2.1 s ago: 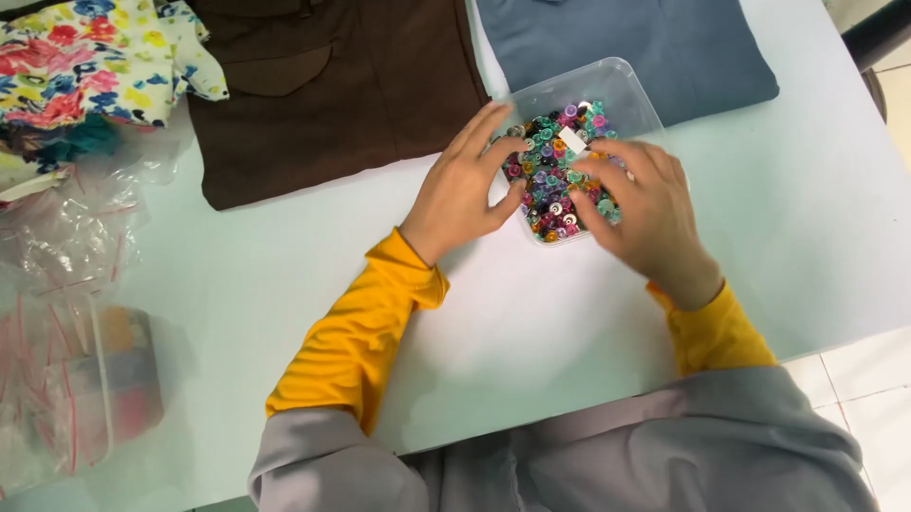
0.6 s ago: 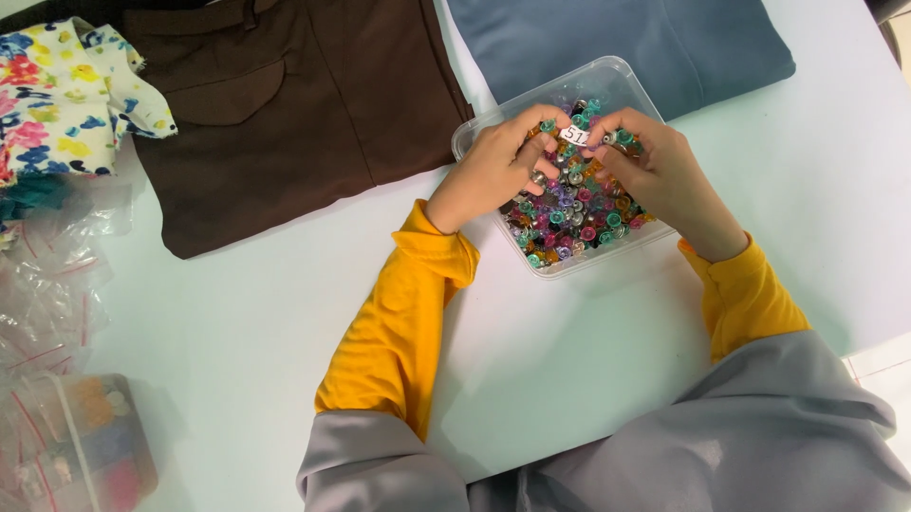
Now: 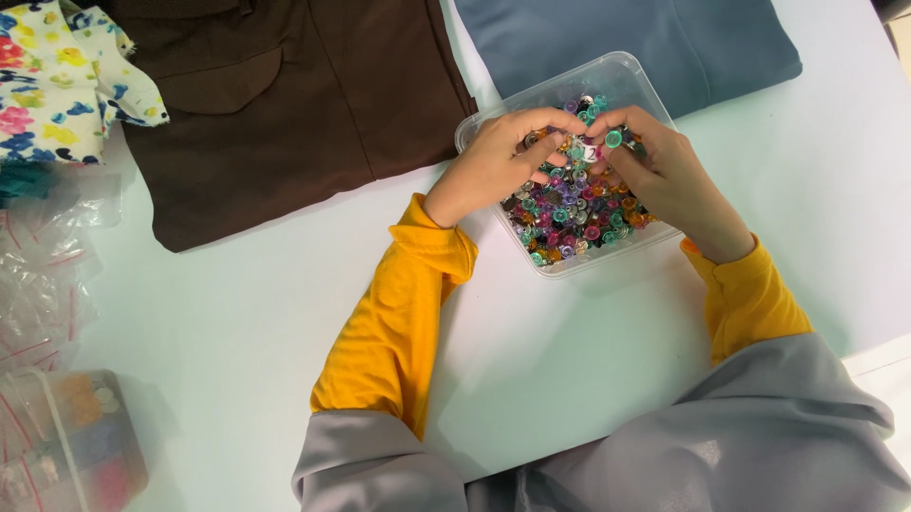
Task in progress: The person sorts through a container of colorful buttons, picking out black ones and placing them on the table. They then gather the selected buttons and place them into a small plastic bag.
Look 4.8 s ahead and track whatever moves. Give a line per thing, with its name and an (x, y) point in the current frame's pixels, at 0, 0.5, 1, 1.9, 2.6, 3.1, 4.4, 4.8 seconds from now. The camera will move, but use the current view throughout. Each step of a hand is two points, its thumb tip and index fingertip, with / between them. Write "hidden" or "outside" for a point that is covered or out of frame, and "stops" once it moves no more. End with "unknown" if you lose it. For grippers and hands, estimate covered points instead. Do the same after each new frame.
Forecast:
white paper label marked 512: (587, 151) (565, 173) (565, 173) (560, 139) (565, 116) stops
left hand: (557, 141)/(588, 128) (536, 198)/(581, 124) (522, 184)/(537, 166) (552, 208)/(551, 185) (550, 193)/(540, 181) (536, 177)/(551, 130) (570, 179)/(572, 132) (574, 175)/(576, 136)
right hand: (615, 147)/(591, 137) (609, 166)/(566, 151) (581, 195)/(564, 156) (580, 167)/(572, 164) (596, 166)/(575, 174) (600, 162)/(576, 130) (587, 153)/(583, 135) (586, 152)/(581, 142)

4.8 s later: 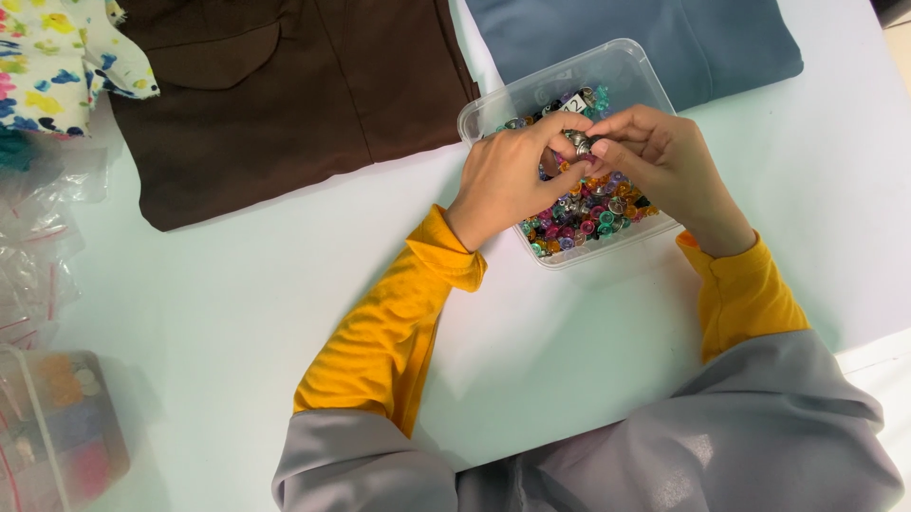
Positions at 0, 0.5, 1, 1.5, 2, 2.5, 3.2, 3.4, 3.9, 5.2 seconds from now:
black button: hidden (586, 146) (568, 143) (543, 147) (404, 193) (361, 223) (339, 235) (341, 235) (344, 232) (346, 229)
black button: hidden hidden hidden hidden (587, 148) (571, 133) (397, 213) stops
left hand: (584, 168)/(587, 129) (584, 154)/(592, 142) (571, 155)/(566, 141) (554, 151)/(556, 137) (411, 197)/(411, 184) (362, 231)/(356, 220) (340, 246)/(335, 234) (342, 248)/(331, 228) (346, 247)/(339, 230) (557, 238)/(550, 207)
right hand: (596, 146)/(591, 136) (597, 142)/(592, 139) (610, 165)/(593, 141) (585, 154)/(573, 149) (597, 159)/(584, 144) (569, 142)/(553, 130) (389, 224)/(378, 219) (391, 226)/(378, 216) (396, 229)/(382, 213) (610, 216)/(613, 156)

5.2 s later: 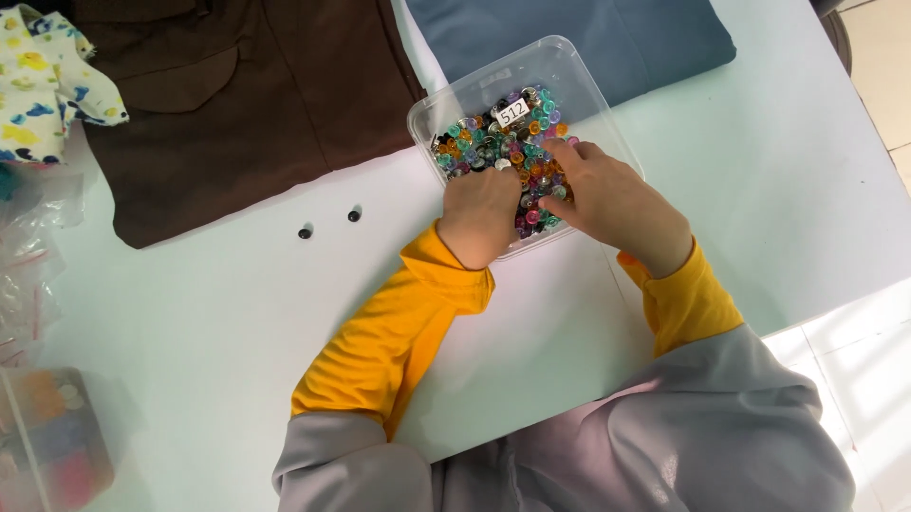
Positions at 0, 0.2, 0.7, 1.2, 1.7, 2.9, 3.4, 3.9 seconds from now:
black button: hidden hidden hidden hidden hidden (483, 107) (440, 106) (325, 229)
black button: hidden hidden hidden hidden hidden (531, 126) (524, 119) (486, 163)
left hand: (509, 230)/(501, 201) (508, 224)/(508, 210) (502, 181)/(490, 200) (494, 157)/(503, 114) (477, 155)/(483, 135) (477, 109)/(492, 101) (450, 113)/(450, 97) (341, 224)/(325, 226)
right hand: (547, 203)/(547, 147) (534, 213)/(536, 154) (528, 186)/(512, 138) (559, 124)/(527, 102) (547, 132)/(518, 118) (537, 128)/(522, 104) (514, 122)/(518, 116) (471, 173)/(470, 160)

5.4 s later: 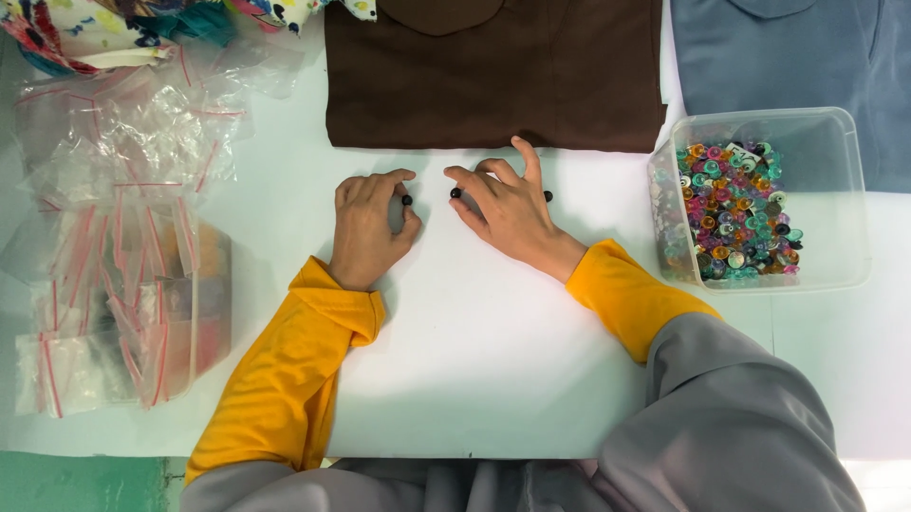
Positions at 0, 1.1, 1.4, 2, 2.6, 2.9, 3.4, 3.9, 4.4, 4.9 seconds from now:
left hand: (406, 210)/(412, 177) (398, 207)/(403, 177) (424, 215)/(426, 184) (718, 258)/(729, 232) (689, 233)/(707, 209) (714, 229)/(717, 204) (771, 188)/(774, 178) (789, 195)/(793, 171) (735, 216)/(762, 182) (701, 185)/(702, 178)
right hand: (453, 194)/(449, 173) (495, 207)/(505, 175) (525, 257)/(531, 227) (739, 277)/(761, 208) (722, 248)/(726, 189) (761, 232)/(757, 184) (817, 196)/(814, 167) (826, 197)/(816, 169) (795, 188)/(801, 178) (767, 204)/(762, 230)

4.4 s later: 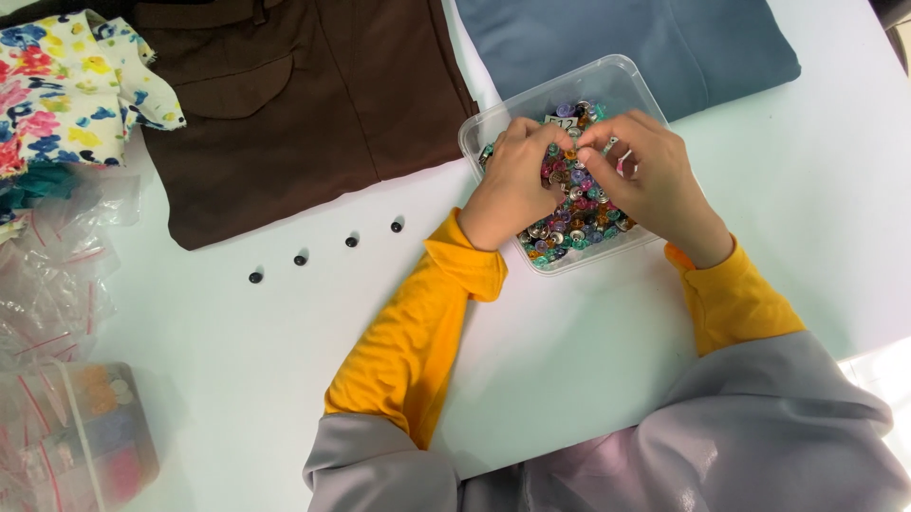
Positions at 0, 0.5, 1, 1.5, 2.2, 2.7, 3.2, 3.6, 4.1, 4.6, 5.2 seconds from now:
black button: hidden hidden hidden hidden (586, 190) (565, 152) (426, 256) (355, 277) (360, 272) (360, 266) (360, 259)
black button: hidden hidden (583, 188) (604, 135) (603, 134) (609, 126) (491, 201) (417, 248) (407, 246) stops
left hand: (558, 188)/(570, 148) (524, 168)/(521, 161) (531, 178)/(531, 174) (592, 203)/(590, 194) (582, 207)/(584, 188) (568, 165)/(567, 160) (424, 262)/(428, 253) (350, 288)/(337, 265) (356, 282)/(350, 275) stops
right hand: (584, 151)/(583, 140) (583, 167)/(598, 191) (590, 199)/(591, 193) (598, 142)/(599, 140) (603, 143)/(596, 129) (601, 134)/(613, 121) (460, 345)/(449, 356) (412, 259)/(398, 241) (405, 258)/(396, 240) stops

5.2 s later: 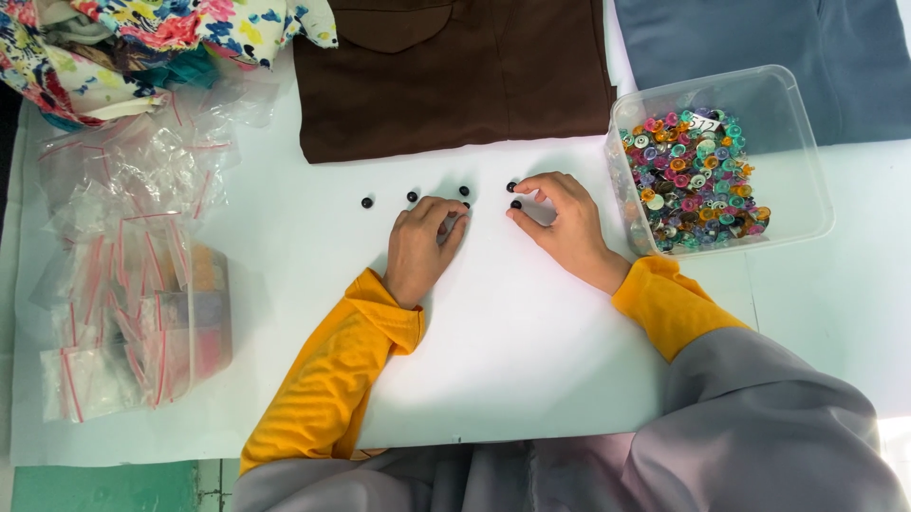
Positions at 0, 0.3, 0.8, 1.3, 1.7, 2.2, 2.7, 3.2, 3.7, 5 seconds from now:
left hand: (463, 220)/(463, 214) (482, 236)/(479, 222) (667, 247)/(679, 234) (654, 205)/(661, 185) (675, 173)/(668, 178) (693, 162)/(704, 115) (651, 198)/(663, 174) (660, 235)/(667, 172) (659, 218)/(653, 202) (679, 181)/(698, 183)
right hand: (513, 209)/(517, 191) (520, 217)/(522, 207) (726, 169)/(732, 166) (696, 225)/(701, 187) (723, 199)/(713, 183) (753, 171)/(733, 159) (696, 237)/(697, 188) (703, 242)/(689, 182) (699, 249)/(694, 207) (747, 180)/(728, 170)

